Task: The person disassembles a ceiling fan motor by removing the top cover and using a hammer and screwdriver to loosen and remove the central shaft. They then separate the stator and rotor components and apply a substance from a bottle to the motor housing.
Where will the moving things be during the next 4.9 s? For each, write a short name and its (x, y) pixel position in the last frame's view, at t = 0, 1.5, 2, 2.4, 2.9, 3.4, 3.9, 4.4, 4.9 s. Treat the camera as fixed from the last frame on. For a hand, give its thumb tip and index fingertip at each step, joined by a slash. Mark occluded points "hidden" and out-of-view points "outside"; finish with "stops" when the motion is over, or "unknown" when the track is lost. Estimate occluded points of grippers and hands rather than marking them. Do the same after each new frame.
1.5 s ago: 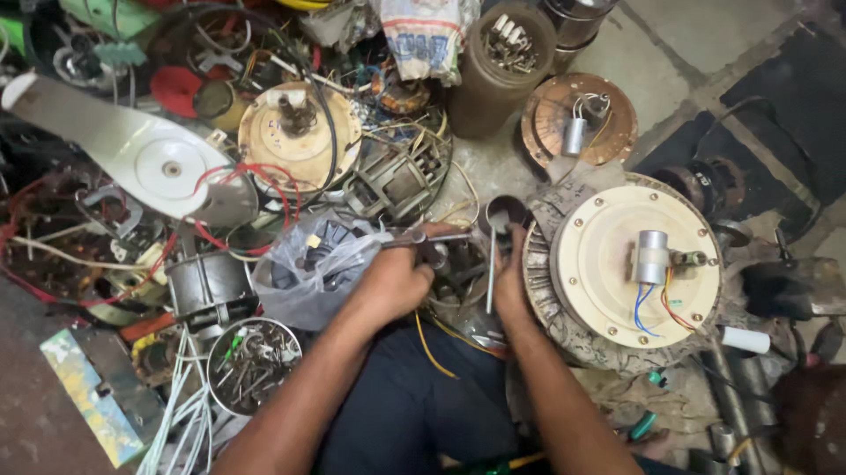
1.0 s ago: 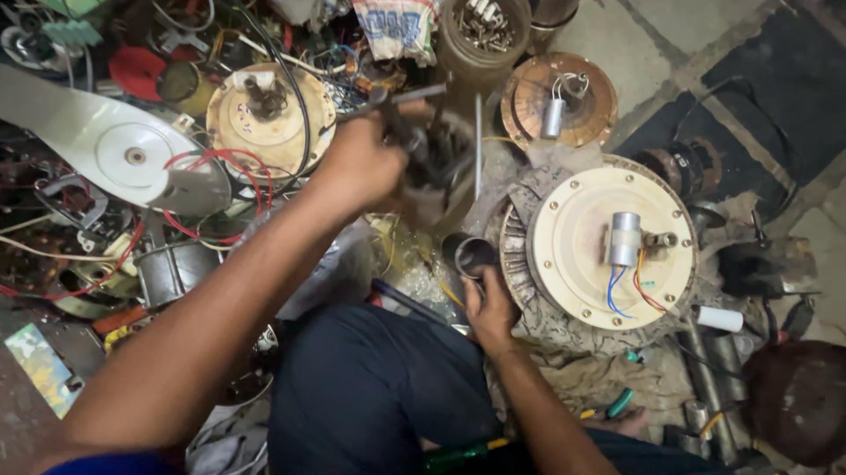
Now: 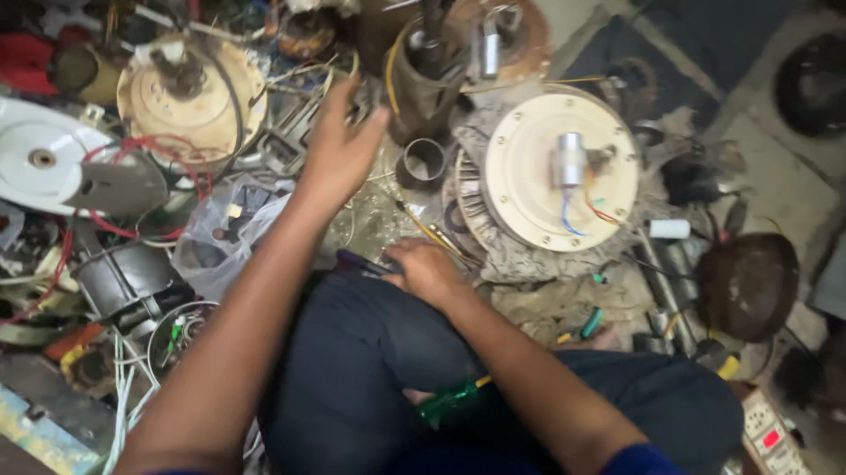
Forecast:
cream ceiling fan motor with capacitor: (562, 172) (562, 172) (553, 191) (563, 176) (559, 179) (561, 179) (559, 180) (556, 184) (553, 187)
black marker with blue tip: (373, 268) (703, 266) (730, 244) (556, 291) (566, 274) (581, 258) (571, 264) (567, 264) (559, 265)
left hand: (384, 111)/(352, 72) (444, 196)/(446, 184) (489, 194)/(473, 175) (508, 176)/(498, 197) (522, 171)/(502, 197) (528, 171)/(505, 196) stops
right hand: (385, 280)/(387, 255) (697, 274)/(709, 236) (706, 220)/(713, 194) (528, 269)/(548, 256) (537, 247)/(555, 242) (545, 232)/(559, 231) (535, 236)/(550, 235) (537, 236)/(551, 232) (530, 239)/(545, 236)

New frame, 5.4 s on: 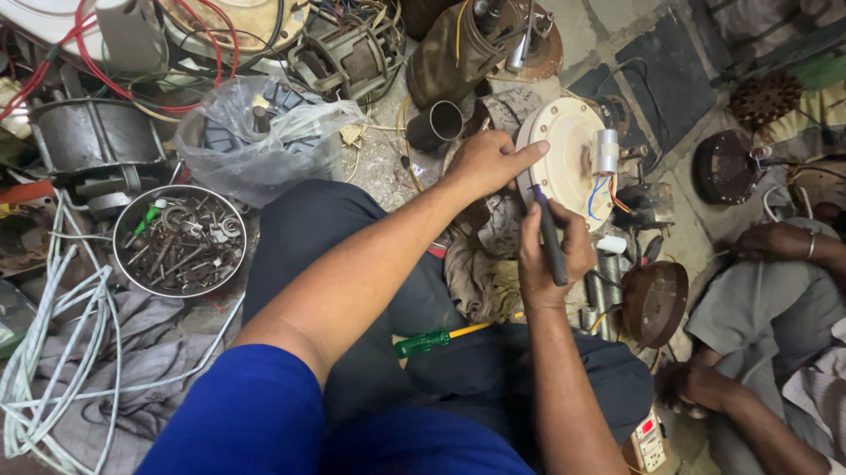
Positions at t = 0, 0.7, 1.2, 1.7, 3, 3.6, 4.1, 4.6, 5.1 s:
cream ceiling fan motor with capacitor: (568, 165) (576, 180) stops
green-handled yellow screwdriver: (459, 332) (459, 332) (459, 332) (459, 332) (459, 332) (418, 358) (504, 341) (676, 182) (673, 164)
black marker with blue tip: (550, 236) (613, 346) (610, 377) (586, 365) (545, 348) (374, 189) (353, 173) stops
blue marker cap: hidden (451, 131) (500, 338) (495, 337) (487, 319) (404, 221) (336, 141) stops
left hand: (545, 150)/(510, 173) (462, 139)/(461, 125) (497, 347)/(509, 321) (489, 344)/(506, 318) (475, 302)/(482, 301) (356, 170)/(363, 157) (485, 163)/(502, 150) (525, 195)/(528, 186) (527, 196)/(528, 187)
right hand: (537, 205)/(553, 205) (597, 328)/(607, 318) (598, 348)/(580, 343) (571, 340)/(564, 339) (529, 335)/(526, 320) (429, 384)/(436, 353) (497, 362)/(510, 332) (806, 162)/(822, 150) unknown

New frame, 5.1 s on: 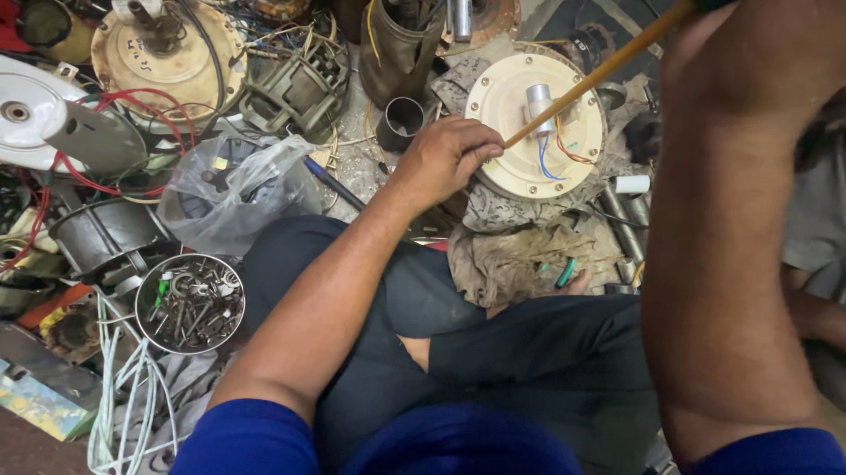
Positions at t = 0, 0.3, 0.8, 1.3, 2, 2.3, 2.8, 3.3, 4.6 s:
green-handled yellow screwdriver: (638, 67) (630, 57) (648, 65) (621, 42) (659, 28) (681, 10) outside (662, 6) hidden
left hand: (498, 153)/(497, 145) (496, 151)/(494, 144) (486, 94)/(478, 68) (492, 68)/(491, 58) (490, 88)/(483, 71) (511, 150)/(496, 133) (497, 150)/(488, 138) stops

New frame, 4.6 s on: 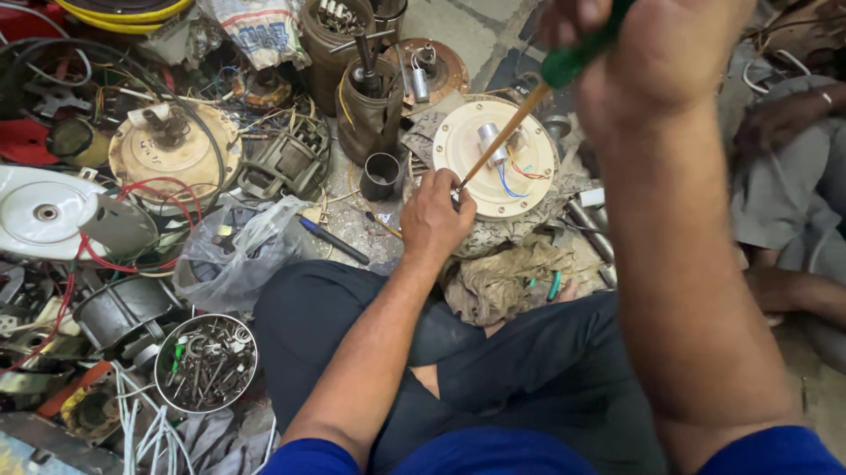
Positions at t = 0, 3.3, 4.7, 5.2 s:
left hand: (465, 191)/(453, 184) (436, 137)/(433, 125) (434, 137)/(432, 130) (433, 138)/(430, 133)

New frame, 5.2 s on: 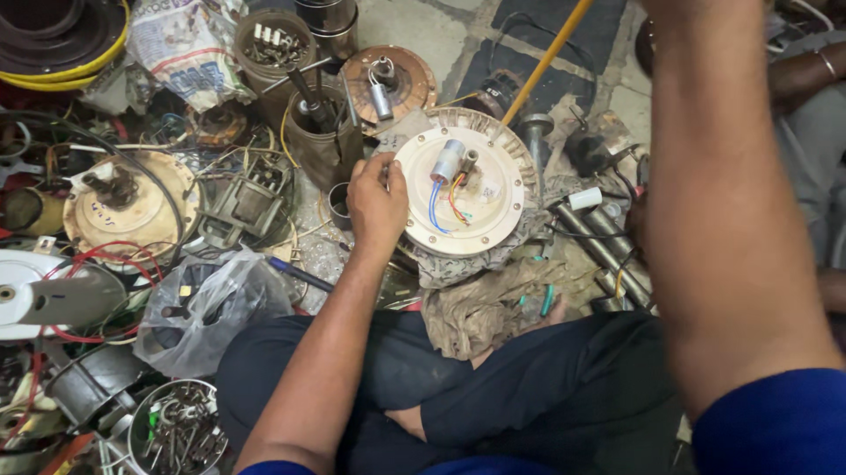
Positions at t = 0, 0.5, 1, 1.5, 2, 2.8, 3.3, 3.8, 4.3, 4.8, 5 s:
green-handled yellow screwdriver: hidden (534, 37) (555, 33) (563, 33) (553, 23) (735, 152) (688, 197) (532, 283) (490, 281) stops
left hand: (396, 165)/(393, 159) (394, 165)/(392, 156) (393, 164)/(393, 156) (409, 138)/(406, 131) (475, 155)/(474, 141) (492, 126)/(484, 120) (423, 209)/(436, 204) (472, 241)/(465, 235) (476, 244)/(470, 235) (467, 240)/(470, 229) (471, 235)/(470, 228)

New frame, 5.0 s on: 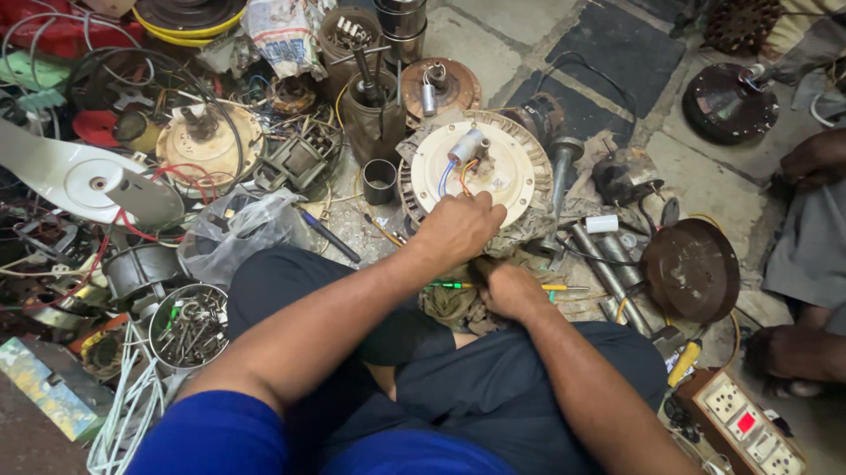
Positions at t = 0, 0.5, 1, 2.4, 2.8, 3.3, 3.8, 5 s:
left hand: (485, 222)/(486, 216) (488, 226)/(486, 220) (492, 231)/(488, 222) (385, 246)/(385, 243) (429, 232)/(406, 152) (444, 237)/(414, 145) (444, 238)/(423, 146) (450, 237)/(425, 150)
right hand: (484, 290)/(482, 270) (484, 289)/(479, 264) (546, 175)/(548, 155) (501, 189)/(520, 157) (503, 189)/(523, 158) (519, 182)/(528, 160) (521, 185)/(531, 159) (544, 176)/(535, 175)

